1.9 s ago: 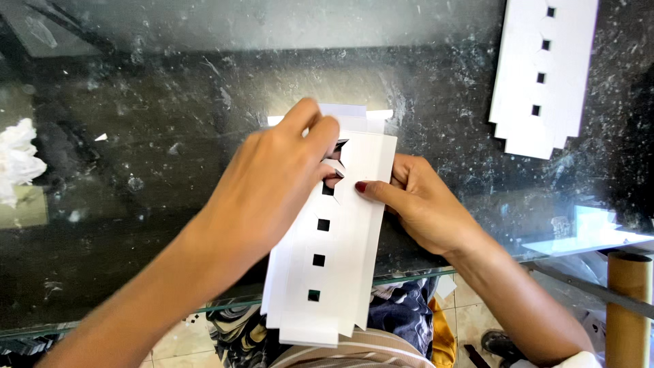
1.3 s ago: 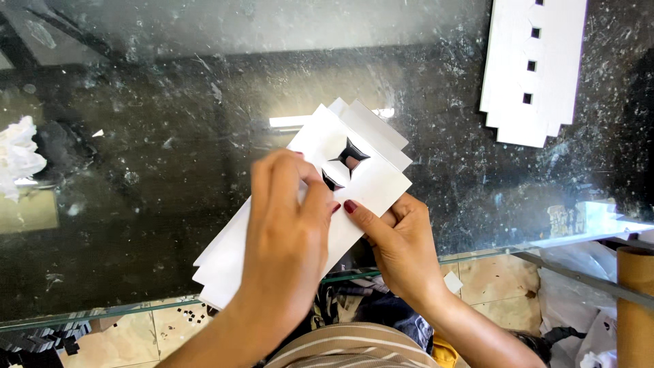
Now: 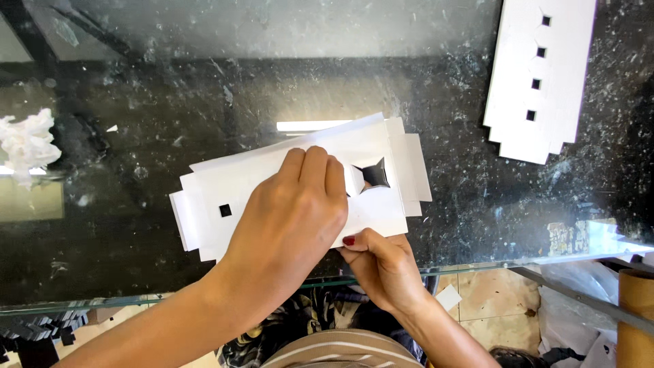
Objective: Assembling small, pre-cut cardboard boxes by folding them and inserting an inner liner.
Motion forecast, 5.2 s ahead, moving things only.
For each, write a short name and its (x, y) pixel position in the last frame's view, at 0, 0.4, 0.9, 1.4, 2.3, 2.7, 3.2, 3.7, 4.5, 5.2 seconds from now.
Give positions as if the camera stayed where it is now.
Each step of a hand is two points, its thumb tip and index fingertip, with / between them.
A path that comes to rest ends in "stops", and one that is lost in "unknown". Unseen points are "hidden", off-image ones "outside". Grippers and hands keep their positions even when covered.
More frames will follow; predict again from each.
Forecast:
white cardboard liners with folded-open holes: (301, 191) (301, 195) (310, 200) (349, 207) (338, 213) (335, 219) (350, 185) (341, 184) (343, 178) (339, 182)
left hand: (292, 184)/(317, 196) (310, 189)/(315, 187) (324, 167)/(301, 162) (324, 192)/(333, 187) (333, 189)/(333, 200) (339, 217)/(335, 221) (333, 189)/(340, 180) (341, 206)/(341, 219) (314, 187)/(320, 190) (312, 194)/(311, 196)
right hand: (350, 242)/(376, 255) (352, 248)/(380, 265) (351, 238)/(335, 189) (382, 188)/(372, 149) (352, 207)/(363, 150) (350, 206)/(369, 149) (362, 211)/(359, 182) (357, 210)/(353, 188) (349, 213)/(362, 167) (345, 228)/(365, 183)

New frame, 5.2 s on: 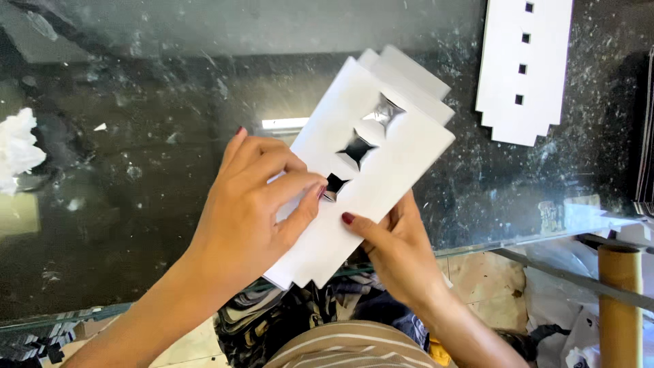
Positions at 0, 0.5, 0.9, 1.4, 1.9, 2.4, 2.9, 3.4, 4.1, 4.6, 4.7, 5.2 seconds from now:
white cardboard liners with folded-open holes: (342, 174) (333, 173) (327, 175) (325, 172) (336, 170) (332, 172) (328, 183) (324, 185) (339, 171) (321, 154) (325, 150) (329, 146)
left hand: (319, 186)/(318, 188) (296, 167)/(298, 168) (308, 168)/(309, 179) (296, 172)/(282, 142) (318, 139)/(320, 159) (290, 175)/(323, 166) (321, 167)/(340, 172) (296, 184)/(326, 175) (321, 196)/(334, 177) (319, 226)/(315, 198) (318, 220)/(308, 203) (306, 205)/(314, 215)
right hand: (349, 219)/(365, 174) (319, 233)/(332, 182) (323, 230)/(337, 182) (328, 235)/(316, 183) (350, 212)/(337, 183) (348, 202)/(339, 188) (343, 174)/(338, 172) (343, 182)/(332, 168) (359, 160)/(334, 146) (346, 201)/(329, 177) (348, 197)/(334, 174) (338, 201)/(326, 164)

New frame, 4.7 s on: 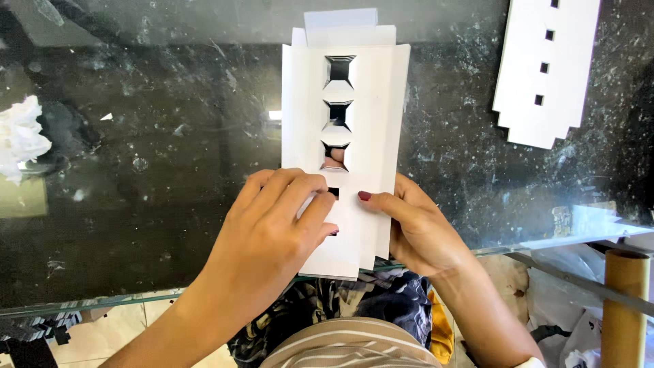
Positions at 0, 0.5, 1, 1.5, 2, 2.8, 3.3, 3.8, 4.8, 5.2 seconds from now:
white cardboard liners with folded-open holes: (337, 149) (343, 147) (337, 151) (343, 157) (341, 163) (333, 162) (327, 163) (329, 162) (363, 165) (377, 139)
left hand: (328, 221)/(320, 204) (318, 206)/(325, 216) (332, 214)/(326, 206) (329, 229)/(332, 234) (331, 246)/(328, 224) (305, 232)/(326, 238) (329, 235)/(329, 240) (334, 216)/(335, 217) (350, 240)/(350, 226) (288, 232)/(310, 212)
right hand: (360, 198)/(346, 174) (350, 202)/(338, 164) (351, 210)/(345, 168) (353, 206)/(344, 171) (358, 203)/(349, 172) (343, 224)/(348, 161) (345, 223)/(344, 154) (359, 227)/(349, 154) (355, 208)/(337, 189) (377, 181)/(354, 180)

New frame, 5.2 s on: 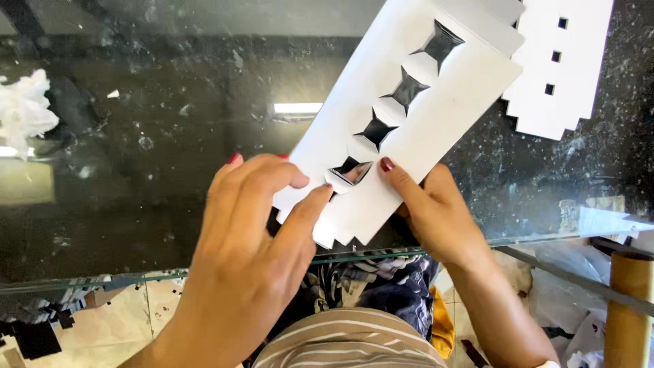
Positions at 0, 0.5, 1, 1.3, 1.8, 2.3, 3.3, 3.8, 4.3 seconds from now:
white cardboard liners with folded-open holes: (386, 121) (398, 107) (380, 107) (371, 80) (352, 83) (300, 107) (273, 124) (285, 140) (284, 141)
left hand: (296, 212)/(318, 191) (326, 185)/(317, 172) (353, 207)/(332, 195) (291, 180)/(327, 162) (317, 175)/(314, 180) (275, 188)/(317, 181) (327, 204)/(319, 204) (279, 182)/(312, 177) (307, 180)/(297, 200)
right hand: (385, 166)/(362, 166) (343, 188)/(346, 160) (347, 180)/(342, 156) (363, 163)/(365, 143) (349, 172)/(363, 139) (351, 163)/(334, 135) (350, 156)/(334, 131) (361, 173)/(346, 142) (359, 166)/(346, 136)

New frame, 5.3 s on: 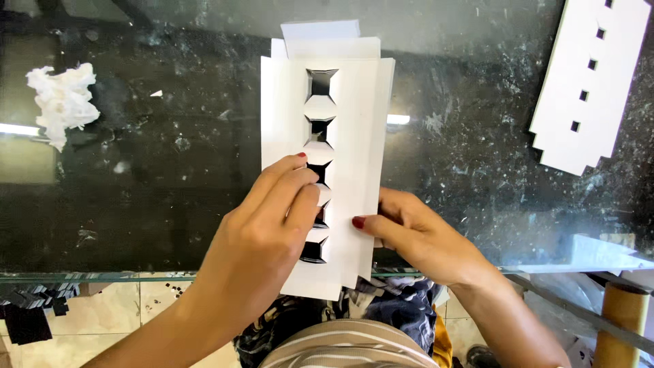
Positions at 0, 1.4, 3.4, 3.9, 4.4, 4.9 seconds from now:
white cardboard liners with folded-open holes: (322, 167) (353, 152) outside outside outside outside
left hand: (305, 195)/(310, 195) (253, 158)/(252, 153) unknown
right hand: (354, 221)/(334, 219) (388, 203)/(364, 178) outside outside (632, 151)/outside (549, 155)/(632, 91)

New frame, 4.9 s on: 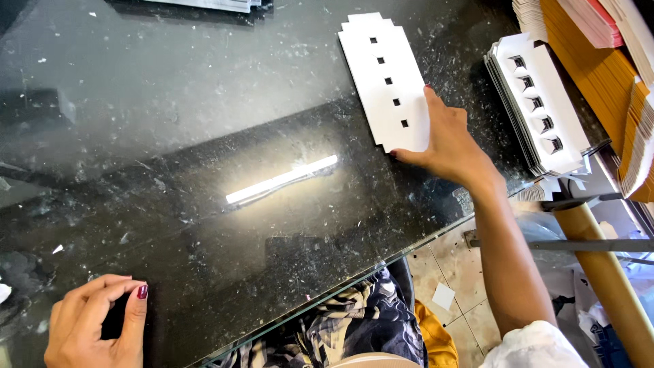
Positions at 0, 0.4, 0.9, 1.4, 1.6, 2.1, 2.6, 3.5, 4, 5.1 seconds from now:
flat white cardboard liners with square holes: (388, 81) (392, 78) (394, 77) (400, 70) (400, 76) (319, 175) (271, 187) (267, 191) (265, 191) (280, 216)
left hand: (140, 282)/(139, 284) (141, 281)/(138, 283) (140, 281)/(137, 283) (356, 191)/(353, 179) (417, 108)/(398, 125) (257, 180)/(252, 175) (141, 177)/(179, 190) (151, 185)/(164, 193) (158, 193)/(176, 193) (191, 194)/(217, 187)
right hand: (392, 157)/(415, 94) (403, 156)/(428, 90) (412, 153)/(425, 91) (421, 149)/(436, 88) (418, 152)/(438, 90) (396, 155)/(475, 69) (337, 184)/(335, 165) (327, 182)/(323, 171) (311, 180)/(304, 161) (309, 178)/(286, 160)

